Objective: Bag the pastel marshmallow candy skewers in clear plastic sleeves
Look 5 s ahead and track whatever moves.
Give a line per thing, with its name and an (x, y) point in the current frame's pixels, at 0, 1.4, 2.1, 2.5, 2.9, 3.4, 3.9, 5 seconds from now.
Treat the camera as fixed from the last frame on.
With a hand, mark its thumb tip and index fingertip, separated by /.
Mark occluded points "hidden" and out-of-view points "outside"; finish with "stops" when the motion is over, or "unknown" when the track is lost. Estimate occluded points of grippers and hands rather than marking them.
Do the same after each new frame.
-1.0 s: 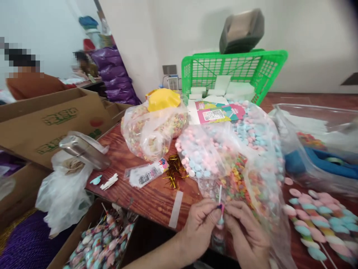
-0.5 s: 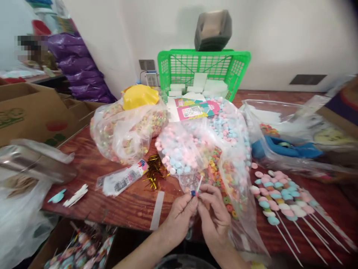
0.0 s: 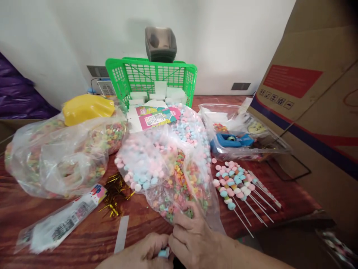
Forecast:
marshmallow skewer in clear sleeve: (164, 254) outside (111, 267) (142, 264) (150, 268) (154, 256) (147, 262) (156, 262)
gold twist tie: hidden hidden (144, 224) (160, 229) (169, 233) (167, 225) (155, 227) (163, 229)
left hand: (175, 265)/(173, 265) (82, 254)/outside (128, 235)/(135, 236) (156, 236)/(158, 242) (167, 238)/(168, 246) (166, 227)/(168, 241) (158, 234)/(156, 243) (165, 236)/(166, 236)
right hand: (176, 242)/(177, 243) (134, 197)/(131, 204) (148, 219)/(150, 225) (166, 226)/(166, 236) (170, 232)/(166, 242) (180, 229)/(171, 228) (164, 229)/(153, 226) (174, 230)/(159, 233)

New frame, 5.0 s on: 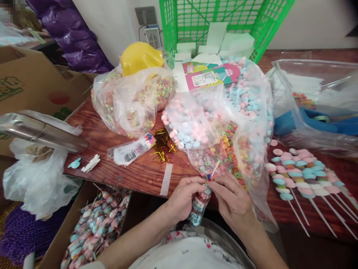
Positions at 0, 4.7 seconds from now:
left hand: (209, 189)/(209, 189) (147, 204)/(147, 202)

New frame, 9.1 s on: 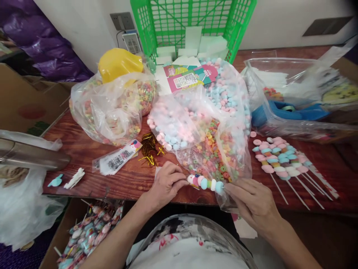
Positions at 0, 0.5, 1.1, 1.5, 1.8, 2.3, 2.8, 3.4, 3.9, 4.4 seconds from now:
pastel marshmallow skewer: (206, 183) (208, 189) (203, 194) (203, 191) (204, 199) (198, 193) (195, 188) (186, 206) hidden hidden
clear printed plastic sleeve: (176, 179) (183, 189) (191, 193) (196, 194) (203, 200) (198, 193) (195, 188) (186, 206) hidden hidden
left hand: (188, 181)/(189, 178) (202, 201)/(194, 191) (213, 209)/(206, 195) (207, 208)/(205, 193) (219, 217)/(217, 199) (209, 182)/(207, 188) unknown
right hand: (236, 191)/(224, 190) (243, 199)/(231, 194) (236, 201)/(224, 197) (225, 189)/(221, 196) (216, 197)/(211, 199) (220, 178)/(217, 184) (204, 178)/(200, 179) (216, 178)/(207, 177) (184, 194)/(186, 205) (157, 192)/(160, 201)

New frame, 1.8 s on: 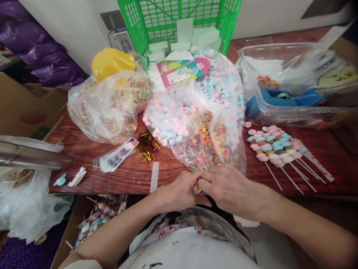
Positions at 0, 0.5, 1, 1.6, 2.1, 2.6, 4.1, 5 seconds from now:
pastel marshmallow skewer: (197, 189) (189, 183) (186, 179) (178, 196) hidden hidden (132, 193) (135, 192)
clear printed plastic sleeve: (196, 190) (189, 183) (186, 179) (178, 196) hidden hidden (132, 193) (135, 192)
left hand: (211, 204)/(209, 188) (199, 172)/(199, 178) unknown
right hand: (208, 187)/(203, 188) (209, 168)/(207, 174) (195, 169)/(190, 170) (205, 168)/(195, 167) (177, 186)/(180, 196) (152, 186)/(155, 193) (175, 158)/(170, 161) (173, 152)/(166, 156)

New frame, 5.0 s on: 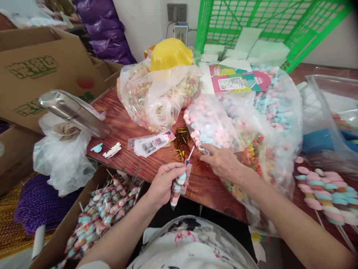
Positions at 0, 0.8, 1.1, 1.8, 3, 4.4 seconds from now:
pastel marshmallow skewer: (178, 188) (187, 183) (200, 187) (226, 186) (226, 221) (206, 186)
clear printed plastic sleeve: (178, 188) (187, 183) (200, 187) (226, 186) (226, 221) (206, 187)
gold twist tie: hidden hidden (203, 169) (228, 175) (256, 256) hidden
left hand: (188, 169)/(187, 173) (196, 165)/(197, 171) (212, 173)/(212, 177) (239, 182)/(238, 189) (262, 268)/(254, 253) (200, 141)/(224, 149)
right hand: (212, 159)/(202, 160) (206, 173)/(187, 164) (215, 172)/(207, 157) (236, 189)/(235, 189) (268, 259)/(257, 259) (215, 214)/(205, 216)

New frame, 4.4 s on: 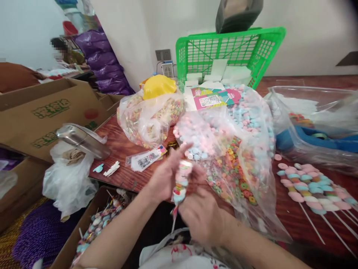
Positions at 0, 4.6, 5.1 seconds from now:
stack of clear printed sleeves: (147, 158) hidden (156, 153)
right hand: (191, 206)/(184, 211) (318, 159)/(313, 163) (350, 195)/(330, 186)

